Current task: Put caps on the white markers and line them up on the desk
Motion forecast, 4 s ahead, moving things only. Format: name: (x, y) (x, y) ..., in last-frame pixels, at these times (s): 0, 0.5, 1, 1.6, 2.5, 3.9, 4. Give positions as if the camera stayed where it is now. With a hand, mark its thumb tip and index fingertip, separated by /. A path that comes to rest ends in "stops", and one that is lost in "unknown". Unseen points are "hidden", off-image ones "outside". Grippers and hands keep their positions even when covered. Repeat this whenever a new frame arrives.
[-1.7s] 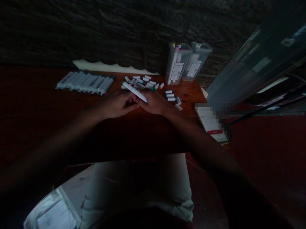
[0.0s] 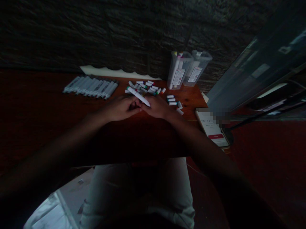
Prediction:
left hand: (141, 110)/(139, 107) (141, 110)/(139, 107) (141, 110)/(139, 107) (141, 110)/(139, 106) (140, 110)/(138, 109) (134, 106)/(125, 110) (133, 106)/(124, 109)

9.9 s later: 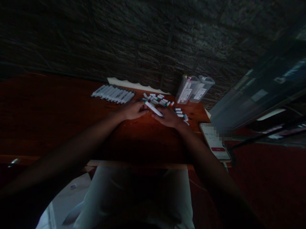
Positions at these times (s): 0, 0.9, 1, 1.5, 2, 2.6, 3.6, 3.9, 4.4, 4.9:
white marker with green-tipped cap: (155, 110) (155, 111) (156, 111) (156, 112) (158, 121) (161, 119) (163, 117) (163, 120) stops
left hand: (148, 112)/(145, 111) (148, 112)/(146, 111) (148, 112)/(146, 111) (149, 115)/(147, 111) (150, 117)/(151, 112) (146, 107)/(142, 111) (142, 106)/(144, 104) (145, 108)/(147, 105) (144, 106)/(141, 110) (145, 109)/(141, 111)

